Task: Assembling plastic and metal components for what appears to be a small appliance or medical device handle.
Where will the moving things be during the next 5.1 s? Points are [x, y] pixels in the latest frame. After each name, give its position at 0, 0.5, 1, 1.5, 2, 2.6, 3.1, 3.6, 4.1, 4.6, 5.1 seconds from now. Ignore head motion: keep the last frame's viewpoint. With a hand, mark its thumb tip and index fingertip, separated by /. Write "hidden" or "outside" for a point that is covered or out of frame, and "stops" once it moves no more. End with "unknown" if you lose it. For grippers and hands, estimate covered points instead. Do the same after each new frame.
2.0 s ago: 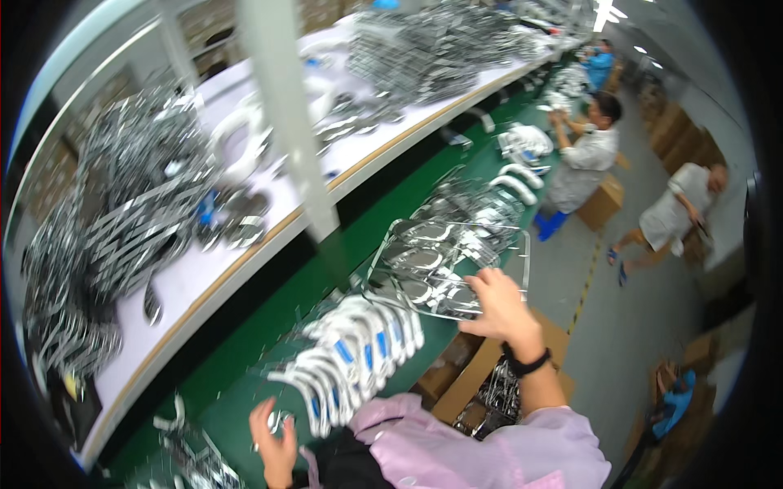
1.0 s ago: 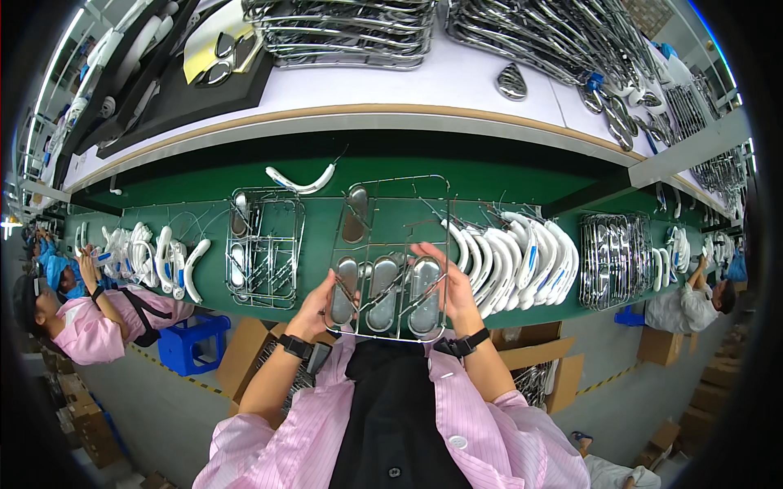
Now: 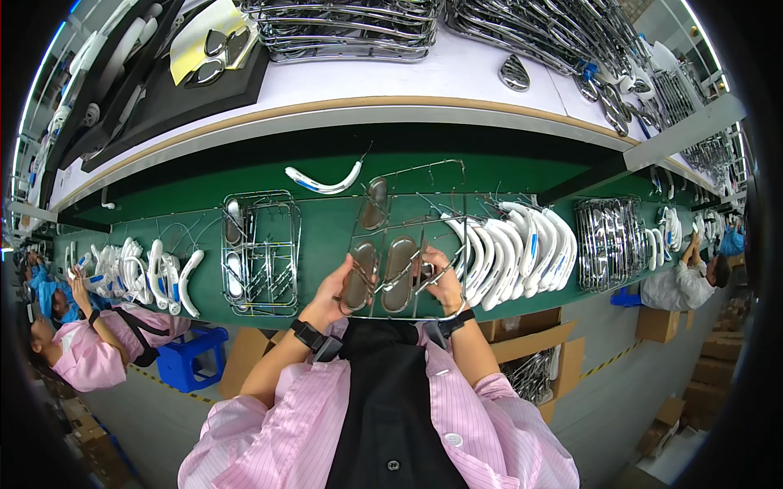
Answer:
chrome sprue frame: [407, 242] [410, 237] [385, 219] [356, 227] [247, 245] [258, 251] stops
white curved handle shell with blue battery: [324, 187] [324, 187] [324, 187] [324, 187] [324, 187] [419, 134] [494, 158] [361, 197] [379, 295] [462, 306] [417, 296]
chrome teardrop cap: hidden hidden hidden hidden [436, 254] hidden hidden [430, 250] [416, 258] [395, 270] [362, 247]
left hand: [343, 254]/[366, 262] [347, 250]/[371, 260] [333, 243]/[356, 246] [304, 247]/[328, 253] [223, 272]/[236, 281] [235, 271]/[231, 275] [338, 236]/[337, 204] [338, 279]/[334, 254] [315, 270]/[313, 256] [348, 260]/[340, 230] [332, 259]/[324, 233]
right hand: [425, 255]/[415, 252] [420, 252]/[407, 241] [411, 281]/[408, 263] [426, 269]/[425, 264] [307, 284]/[306, 281] [412, 181]/[411, 178] [375, 230]/[372, 219] [440, 254]/[436, 240] [418, 254]/[418, 247] [387, 282]/[384, 260] [356, 268]/[366, 238]

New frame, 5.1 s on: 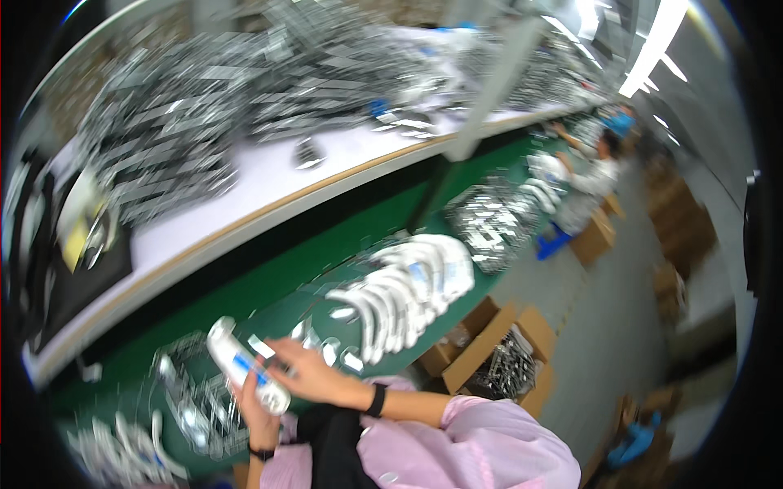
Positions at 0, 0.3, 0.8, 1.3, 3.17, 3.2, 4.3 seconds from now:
white curved handle shell with blue battery: [246, 366] [229, 369] [230, 379] [201, 359] [242, 344] [243, 342] [305, 243]
chrome teardrop cap: [264, 351] [274, 347] [287, 368] [246, 381] [274, 400] [274, 399] hidden
left hand: [253, 371]/[239, 353] [256, 367]/[241, 347] [258, 376]/[243, 350] [215, 364]/[213, 332] [239, 364]/[257, 331] [241, 362]/[260, 331] [254, 306]/[232, 289]
right hand: [272, 369]/[268, 343] [288, 356]/[274, 336] [308, 370]/[281, 347] [270, 397]/[258, 360] [282, 390]/[277, 381] [282, 389]/[280, 381] [426, 326]/[426, 325]

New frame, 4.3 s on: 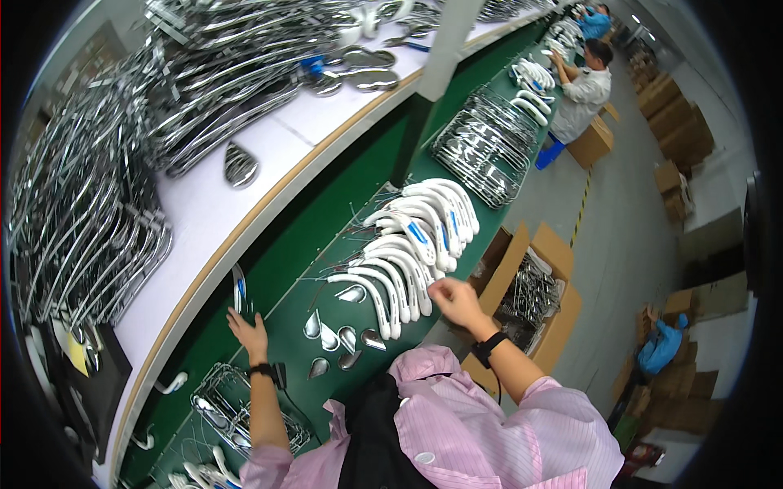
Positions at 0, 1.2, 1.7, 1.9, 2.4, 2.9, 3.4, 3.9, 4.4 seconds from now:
chrome sprue frame: [485, 145] [473, 200] [337, 344] [325, 367] [286, 362] [290, 345] [325, 337] [303, 343] [320, 343]
chrome teardrop cap: hidden hidden hidden [375, 354] [337, 359] [336, 346] hidden hidden hidden
left hand: [257, 316]/[229, 308] [502, 264]/[487, 217] [367, 407]/[359, 398] [319, 434]/[331, 409] [273, 419]/[289, 404] [266, 390]/[284, 379] [281, 380]/[305, 372] [270, 386]/[290, 376] [270, 392]/[293, 378]
right hand: [435, 292]/[435, 290] [554, 216]/[534, 188] [382, 199]/[380, 210] [344, 308]/[333, 321] [323, 335]/[317, 338] [343, 347]/[329, 338] [334, 343]/[324, 336] [335, 354]/[326, 347] [325, 362]/[319, 356]

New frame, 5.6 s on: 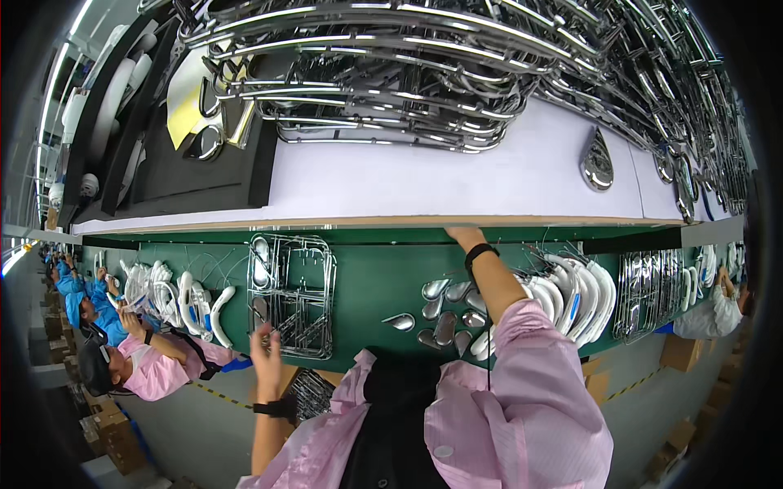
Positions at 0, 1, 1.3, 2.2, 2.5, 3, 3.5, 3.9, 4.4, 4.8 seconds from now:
white curved handle shell with blue battery: hidden [355, 332] [361, 328] [338, 351] [343, 345] [338, 363] [362, 366] [400, 351] [442, 271] [474, 256]
white curved handle shell with blue battery: [178, 284] [178, 284] [178, 284] [178, 284] [178, 284] [178, 284] [178, 284] [178, 284] [178, 284] [296, 256]
chrome teardrop cap: hidden hidden hidden [382, 382] [391, 379] [389, 390] [394, 394] [400, 396] hidden hidden
left hand: [276, 335]/[268, 326] [367, 346]/[369, 324] [362, 351]/[372, 334] [344, 361]/[359, 325] [381, 368]/[367, 328] [358, 378]/[367, 348] [391, 394]/[389, 345] [373, 363]/[411, 330] [424, 290]/[431, 270] [344, 214]/[341, 202]
right hand: [437, 207]/[441, 199] [465, 282]/[474, 282] [471, 276]/[471, 273] [391, 393]/[403, 370] [388, 392]/[398, 367] [388, 392]/[391, 379] [398, 407]/[400, 388] [405, 391]/[404, 381] [434, 301]/[436, 277] [478, 227]/[488, 207]

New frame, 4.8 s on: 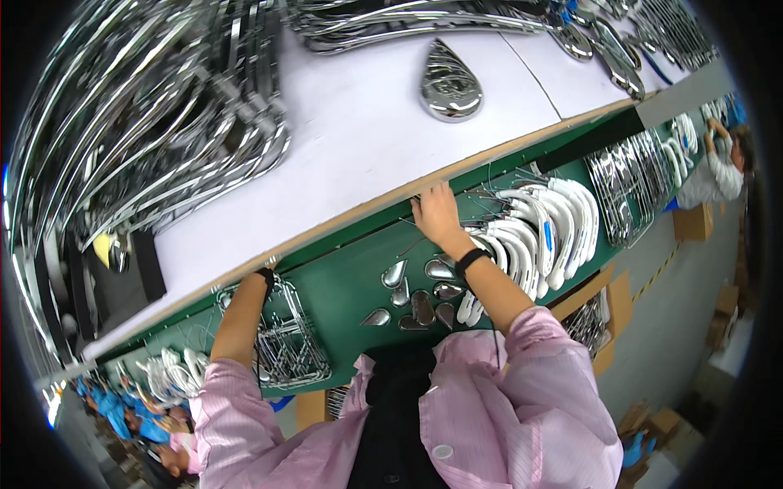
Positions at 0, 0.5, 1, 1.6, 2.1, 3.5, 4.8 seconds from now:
white curved handle shell with blue battery: [385, 409] [484, 431] stops
white curved handle shell with blue battery: [285, 233] [350, 228] [353, 318] [345, 377] [334, 380] [349, 381] [354, 370]
chrome teardrop cap: hidden hidden [392, 344] [372, 415] [378, 412] [375, 434] [390, 409]
left hand: [293, 234]/[286, 224] [327, 243]/[323, 236] [337, 329]/[360, 312] [323, 385]/[365, 370] [343, 397]/[346, 368] [335, 426]/[353, 372] [350, 401]/[349, 344]
right hand: [421, 199]/[422, 175] [437, 274]/[434, 267] [401, 361]/[389, 341] [379, 427]/[368, 409] [376, 425]/[376, 396] [385, 433]/[384, 420] [398, 410]/[379, 406]

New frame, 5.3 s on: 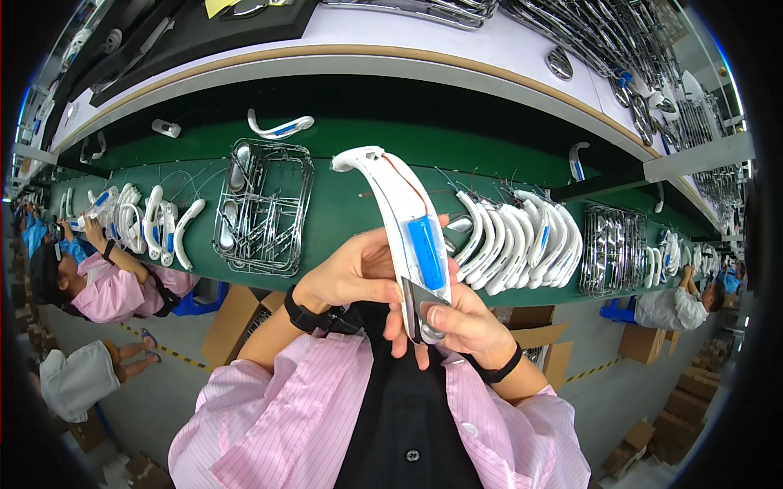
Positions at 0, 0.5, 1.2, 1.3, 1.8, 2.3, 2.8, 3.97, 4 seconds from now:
white curved handle shell with blue battery: [412, 235] [394, 265] [346, 324] [341, 328] [330, 367] [333, 340] stops
chrome teardrop cap: [425, 312] [418, 356] [427, 356] [425, 362] [423, 380] [418, 365] [418, 392] stops
left hand: [404, 299]/[433, 218] [400, 348]/[418, 264] [404, 369]/[390, 298] [399, 377]/[403, 312] [396, 401]/[394, 343] [396, 376]/[387, 295] [400, 401]/[422, 317] [400, 355]/[428, 338] [399, 356]/[428, 334]
right hand: [435, 306]/[395, 304] [415, 362]/[396, 354] [410, 366]/[423, 299] [407, 375]/[418, 311] [404, 392]/[421, 331] [420, 373]/[418, 343] [432, 401]/[427, 386] stops

